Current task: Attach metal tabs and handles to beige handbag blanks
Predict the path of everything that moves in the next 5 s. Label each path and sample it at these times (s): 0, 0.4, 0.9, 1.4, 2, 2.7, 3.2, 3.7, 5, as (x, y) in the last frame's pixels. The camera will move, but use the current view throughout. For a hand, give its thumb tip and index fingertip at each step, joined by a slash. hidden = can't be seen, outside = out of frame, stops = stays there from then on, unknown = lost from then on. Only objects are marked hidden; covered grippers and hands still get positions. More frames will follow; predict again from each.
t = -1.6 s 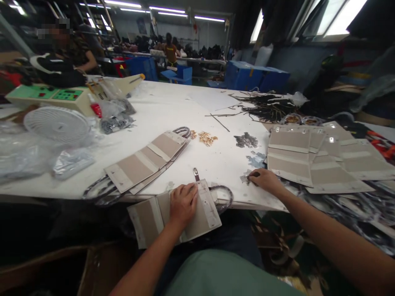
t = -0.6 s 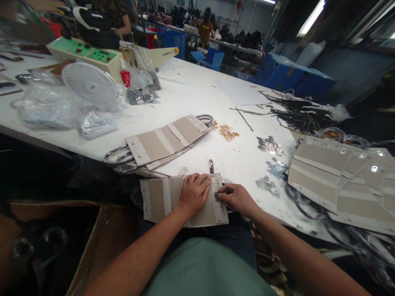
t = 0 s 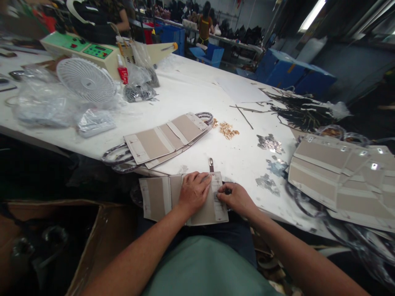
beige and burgundy handbag blank with strap tab: (184, 198) (184, 199) (184, 198) (184, 198) (184, 198) (182, 197) (184, 191) (182, 195) (173, 192)
small silver tab backing plate: hidden hidden hidden hidden hidden hidden (271, 162) (262, 165) hidden
small dark metal hand tool: (227, 192) (228, 191) (228, 191) (229, 190) (224, 192) (245, 177) (260, 170) (271, 165) hidden
left hand: (208, 186)/(213, 177) (208, 186)/(213, 177) (209, 185)/(213, 177) (208, 185)/(214, 177) (208, 185)/(213, 177) (208, 183)/(212, 176) (202, 182)/(210, 175) (207, 192)/(210, 182) (208, 191)/(208, 184)
right hand: (218, 195)/(219, 195) (219, 195)/(220, 195) (219, 195)/(220, 196) (219, 194)/(220, 194) (219, 194)/(217, 191) (239, 178)/(235, 177) (273, 167)/(271, 166) (260, 164)/(258, 166) unknown

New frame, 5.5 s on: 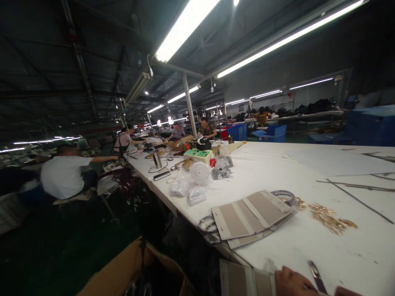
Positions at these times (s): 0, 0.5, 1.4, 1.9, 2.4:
small dark metal hand tool: hidden outside (353, 267) (351, 262) (337, 266)

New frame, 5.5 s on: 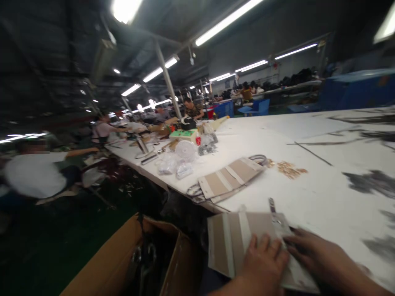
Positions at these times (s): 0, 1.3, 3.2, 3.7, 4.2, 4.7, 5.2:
beige and burgundy handbag blank with strap tab: (256, 248) (249, 231) hidden hidden (251, 240) (249, 231) (249, 231)
small silver lock backing plate: (285, 243) (283, 230) hidden hidden hidden (283, 233) (284, 232)
small dark metal hand tool: (300, 247) (297, 229) hidden hidden (290, 230) (292, 223) (292, 223)
left hand: (285, 278)/(285, 250) (277, 268)/(287, 238) unknown
right hand: (291, 245)/(282, 239) (292, 236)/(287, 230) unknown

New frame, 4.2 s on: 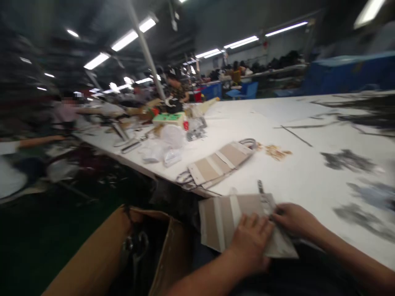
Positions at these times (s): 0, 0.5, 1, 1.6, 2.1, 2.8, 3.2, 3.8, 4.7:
beige and burgundy handbag blank with strap tab: (244, 224) (242, 216) (242, 215) (241, 215) (241, 216) (239, 217) (240, 217) (242, 215) (242, 213)
left hand: (273, 261)/(274, 228) (268, 248)/(277, 222) (269, 246)/(277, 219) (269, 247)/(277, 221) (269, 248)/(277, 222) (266, 246)/(276, 223) (267, 247)/(276, 222) (270, 246)/(276, 220) (269, 247)/(275, 218)
right hand: (275, 217)/(278, 222) (277, 213)/(275, 213) (278, 213)/(276, 213) (276, 214)/(276, 212) (275, 216)/(276, 213) (275, 217)/(275, 214) (278, 215)/(275, 214) (278, 213)/(276, 214) (277, 216)/(279, 218)

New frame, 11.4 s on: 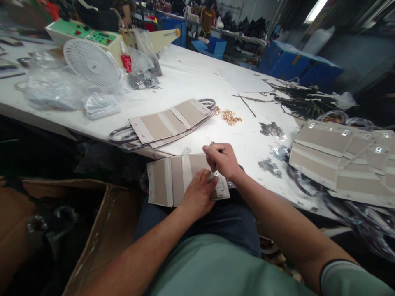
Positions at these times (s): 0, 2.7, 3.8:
beige and burgundy handbag blank with strap tab: (187, 179) (217, 187) hidden
small dark metal hand tool: (214, 163) (258, 168) hidden
left hand: (214, 198)/(220, 179) (182, 157)/(208, 160) unknown
right hand: (205, 147)/(215, 163) (260, 151)/(254, 172) unknown

